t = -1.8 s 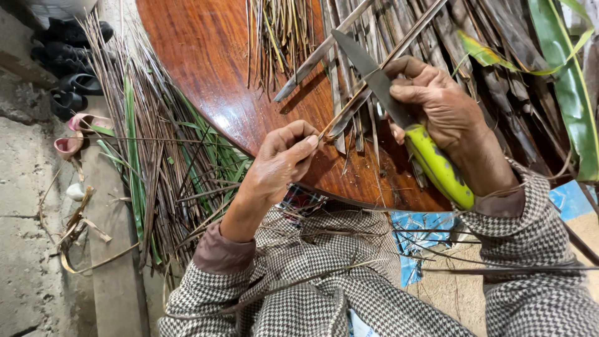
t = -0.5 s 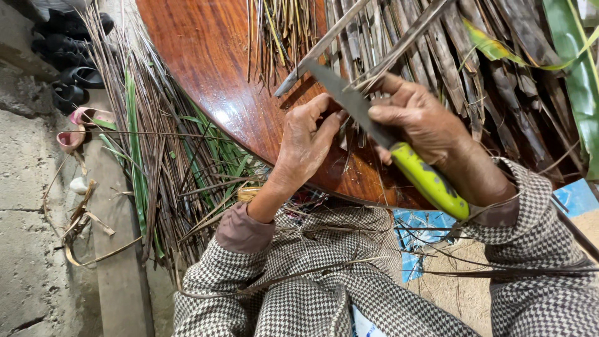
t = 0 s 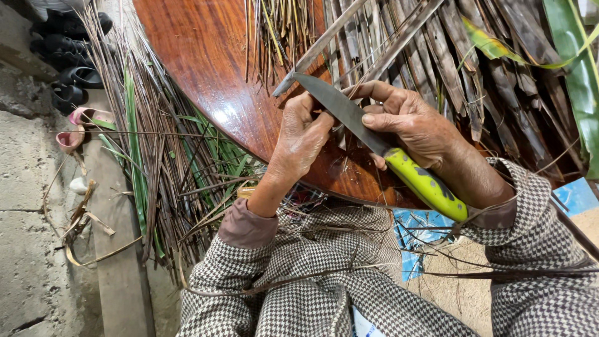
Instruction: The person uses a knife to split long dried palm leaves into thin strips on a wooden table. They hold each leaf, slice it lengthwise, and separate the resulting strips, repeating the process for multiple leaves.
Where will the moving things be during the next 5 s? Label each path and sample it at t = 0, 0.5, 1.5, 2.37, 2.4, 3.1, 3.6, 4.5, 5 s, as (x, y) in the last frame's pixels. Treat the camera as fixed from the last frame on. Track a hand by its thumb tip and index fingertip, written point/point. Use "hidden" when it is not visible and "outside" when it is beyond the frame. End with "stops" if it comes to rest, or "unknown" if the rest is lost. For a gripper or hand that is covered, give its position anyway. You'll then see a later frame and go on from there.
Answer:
knife with green handle: (382, 148) (384, 145) (382, 149) (405, 126) (408, 120) (400, 130) (418, 114) (389, 146) (390, 151)
long dried palm leaf: (369, 79) (371, 77) (368, 82) (383, 67) (384, 65) (385, 64) (394, 57) (374, 78) (370, 83)
left hand: (337, 106)/(338, 117) (340, 108)/(340, 118) (337, 108)/(342, 111) (333, 130)/(332, 140) (331, 133)/(329, 143) (346, 106)/(344, 119) (326, 136)/(327, 143) (321, 121)/(317, 122) (311, 101)/(312, 93)
right hand: (361, 121)/(347, 100) (363, 118)/(353, 99) (362, 123)/(346, 105) (389, 94)/(377, 80) (395, 85)/(386, 72) (387, 95)/(377, 82) (408, 78)/(402, 62) (373, 119)/(357, 97) (371, 124)/(350, 100)

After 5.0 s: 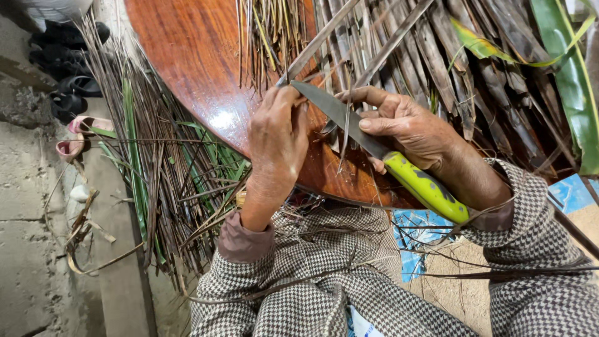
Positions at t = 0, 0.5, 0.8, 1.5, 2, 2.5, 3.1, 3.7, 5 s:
knife with green handle: (381, 153) (382, 149) (383, 145) (394, 132) (391, 134) (391, 135) (388, 138) (385, 140) (389, 135)
long dried palm leaf: (359, 86) (362, 80) (366, 81) (370, 74) (368, 75) (368, 77) (367, 81) (366, 77) (370, 69)
left hand: (302, 105)/(303, 97) (314, 116)/(311, 87) (322, 132)/(324, 123) (304, 162)/(306, 163) (315, 147)/(316, 148) (321, 132)/(325, 137) (321, 137)/(322, 138) (310, 88)/(320, 93) (323, 103)/(328, 106)
right hand: (360, 127)/(340, 103) (362, 123)/(341, 96) (362, 118)/(350, 99) (380, 98)/(373, 80) (373, 100)/(365, 82) (375, 102)/(369, 87) (370, 109)/(362, 91) (368, 113)/(355, 91) (372, 111)/(360, 83)

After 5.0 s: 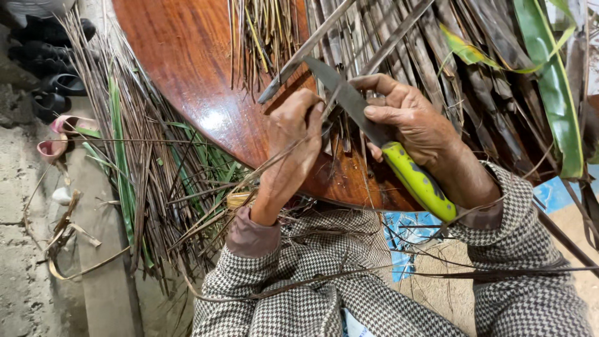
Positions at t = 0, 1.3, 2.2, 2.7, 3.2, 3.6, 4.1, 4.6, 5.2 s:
knife with green handle: (382, 139) (403, 122) (382, 145) (388, 140) (401, 124) (386, 140) (392, 134) (396, 130) (383, 146)
long dried palm leaf: (364, 74) (382, 59) (364, 80) (365, 77) (376, 63) (361, 78) (368, 73) (370, 71) (361, 79)
left hand: (317, 106)/(322, 109) (282, 167)/(284, 173) (328, 118)/(330, 115) (323, 128)/(325, 131) (292, 158)/(291, 163) (331, 122)/(331, 119) (330, 128)/(328, 127) (284, 161)/(282, 169) (309, 90)/(314, 91)
right hand: (366, 116)/(354, 87) (388, 89)/(383, 71) (362, 114)/(349, 98) (368, 109)/(360, 90) (386, 92)/(383, 76) (369, 110)/(360, 93) (373, 101)/(365, 91) (383, 97)/(374, 85) (363, 120)/(350, 98)

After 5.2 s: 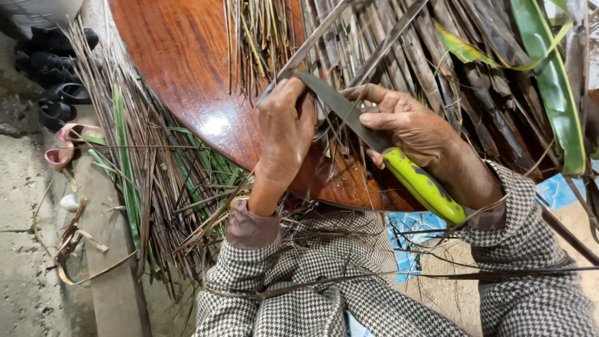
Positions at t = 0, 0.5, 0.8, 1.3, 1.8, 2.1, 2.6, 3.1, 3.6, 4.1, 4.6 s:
knife with green handle: (381, 147) (385, 145) (388, 141) (390, 134) (383, 140) (385, 139) (393, 132) (392, 131) (381, 142) (388, 137) (393, 127)
long dried palm leaf: (357, 81) (358, 81) (362, 79) (365, 74) (360, 81) (359, 82) (366, 75) (367, 73) (357, 82) (359, 81) (367, 71)
left hand: (306, 93)/(311, 95) (306, 102)/(308, 101) (314, 148)/(313, 145) (282, 163)/(283, 165) (335, 123)/(340, 115) (319, 140)/(324, 142) (286, 177)/(293, 178) (298, 158)/(302, 162) (331, 115)/(333, 123) (301, 160)/(303, 166) (295, 159)/(297, 164)
right hand: (359, 121)/(346, 100) (364, 117)/(350, 95) (370, 110)/(360, 92) (372, 101)/(367, 86) (364, 109)/(354, 96) (365, 110)/(358, 101) (375, 100)/(370, 90) (381, 97)/(375, 89) (361, 114)/(352, 102) (368, 108)/(359, 99) (378, 99)/(372, 84)

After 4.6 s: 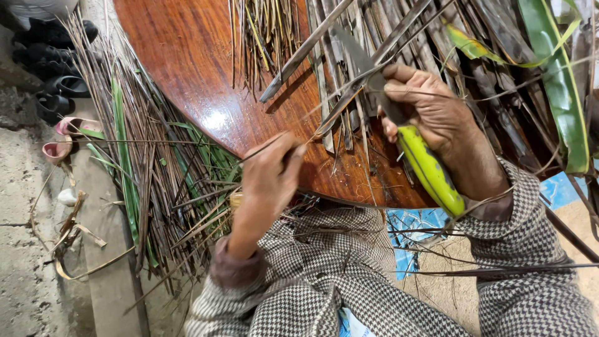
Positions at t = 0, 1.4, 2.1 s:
knife with green handle: (399, 121) (390, 131) (393, 127)
long dried palm leaf: (374, 63) (365, 72) (368, 67)
left hand: (300, 151)/(302, 157) (318, 138)/(316, 139) (341, 114)/(344, 111)
right hand: (384, 92)/(379, 76) (372, 101)/(364, 90) (373, 98)/(371, 88)

